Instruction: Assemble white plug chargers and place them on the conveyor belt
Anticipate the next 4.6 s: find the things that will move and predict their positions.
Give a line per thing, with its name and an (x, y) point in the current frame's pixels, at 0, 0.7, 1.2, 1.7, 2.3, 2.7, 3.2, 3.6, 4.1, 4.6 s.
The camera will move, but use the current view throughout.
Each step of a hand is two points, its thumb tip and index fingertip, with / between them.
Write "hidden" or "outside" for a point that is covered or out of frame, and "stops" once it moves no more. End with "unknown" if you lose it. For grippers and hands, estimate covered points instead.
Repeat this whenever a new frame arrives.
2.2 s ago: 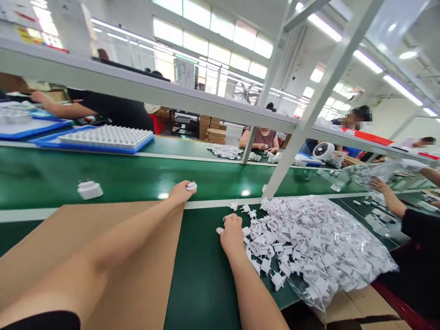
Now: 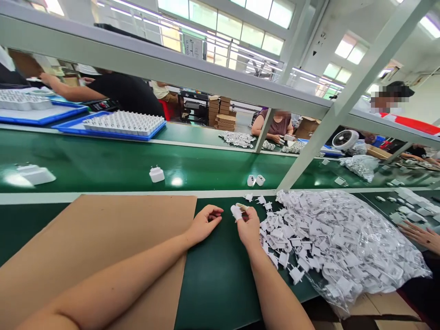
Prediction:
white charger housing: (251, 181) (251, 181) (233, 185) (210, 235) (197, 226) (197, 227) (195, 231) (200, 229) (193, 173) (139, 178)
white charger housing: (261, 180) (261, 180) (261, 180) (261, 180) (261, 180) (261, 180) (261, 180) (261, 180) (261, 180) (169, 179)
white two-pin plug cap: (236, 211) (236, 224) (232, 222) (227, 216) (198, 224) (201, 224) (202, 227) (209, 223) (204, 170) (187, 173)
left hand: (222, 218)/(222, 213) (240, 187)/(241, 174) (235, 186)/(232, 180) (219, 243)/(221, 226) (219, 236)/(216, 227) (220, 236)/(215, 227) (220, 236)/(214, 228) (222, 230)/(221, 219) (214, 177)/(211, 172) (178, 177)/(174, 172)
right hand: (234, 209)/(235, 205) (231, 229)/(225, 221) (231, 218)/(227, 214) (233, 213)/(234, 208) (222, 225)/(217, 216) (226, 229)/(214, 224) (227, 230)/(215, 228) (226, 209)/(228, 196) (239, 206)/(240, 198) (234, 204)/(232, 203)

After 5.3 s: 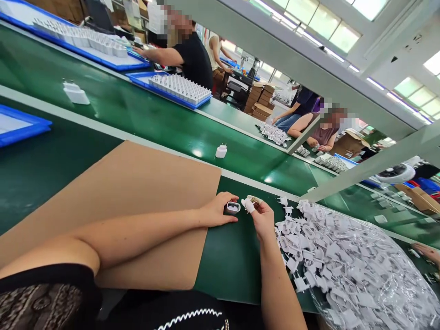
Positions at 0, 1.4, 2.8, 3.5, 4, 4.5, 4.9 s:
white charger housing: (233, 207) (241, 210) (175, 130) stops
white charger housing: hidden (307, 188) (307, 188) (282, 179) (246, 213) (233, 208) (230, 208)
white two-pin plug cap: (247, 204) (244, 207) (174, 126) stops
white two-pin plug cap: hidden hidden (254, 217) (254, 219) (259, 205) (238, 207) (234, 208)
left hand: (235, 217)/(240, 202) (235, 215)/(238, 206) (247, 173)/(252, 169) (268, 183)/(268, 174) (243, 235)/(244, 205) (239, 223)/(233, 212) (238, 224)/(233, 212)
right hand: (243, 203)/(247, 197) (264, 197)/(274, 191) (236, 210)/(236, 203) (240, 216)/(240, 212) (253, 203)/(252, 197) (244, 212)/(241, 203) (245, 214)/(237, 206)

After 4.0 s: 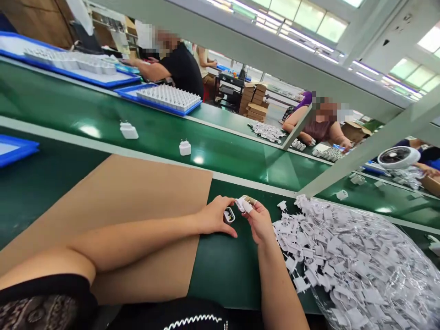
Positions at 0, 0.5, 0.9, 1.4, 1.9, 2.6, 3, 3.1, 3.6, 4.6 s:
white charger housing: (229, 214) (218, 210) (215, 211) (214, 210) (225, 214) (238, 224) (237, 226) (237, 227) (244, 185) (226, 162)
white two-pin plug cap: (243, 204) (223, 209) (218, 210) (220, 210) (229, 213) (235, 220) (233, 220) (233, 222) (241, 181) (226, 158)
white two-pin plug cap: hidden hidden hidden hidden hidden hidden hidden hidden (248, 208) (236, 210)
left hand: (236, 237)/(237, 206) (233, 225)/(226, 215) (232, 226)/(226, 215) (232, 226)/(225, 216) (231, 225)/(225, 217) (229, 224)/(235, 218) (228, 225)/(233, 216) (228, 225)/(233, 213) (239, 186)/(233, 182) (240, 204)/(236, 206)
right hand: (243, 203)/(243, 197) (235, 214)/(231, 204) (236, 216)/(228, 208) (236, 214)/(228, 209) (236, 220)/(228, 215) (261, 204)/(276, 197) (261, 214)/(260, 203) (256, 214)/(256, 203) (246, 219)/(246, 206) (231, 211)/(237, 201)

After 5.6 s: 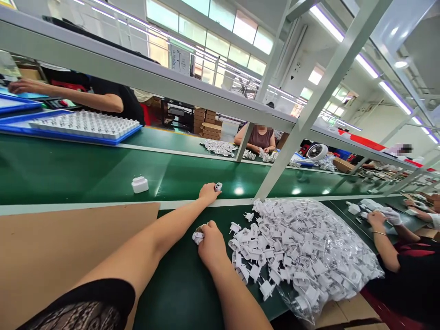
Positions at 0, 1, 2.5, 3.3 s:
white charger housing: (218, 187) (184, 240) (183, 240) (191, 201)
white two-pin plug cap: (198, 237) (194, 228) (189, 234) (190, 196)
left hand: (222, 192)/(218, 188) (188, 246)/(189, 239) (188, 247)/(186, 245) (191, 203)/(191, 197)
right hand: (205, 241)/(196, 234) (191, 227)/(194, 222) (196, 242)/(182, 239) (230, 225)/(244, 213)

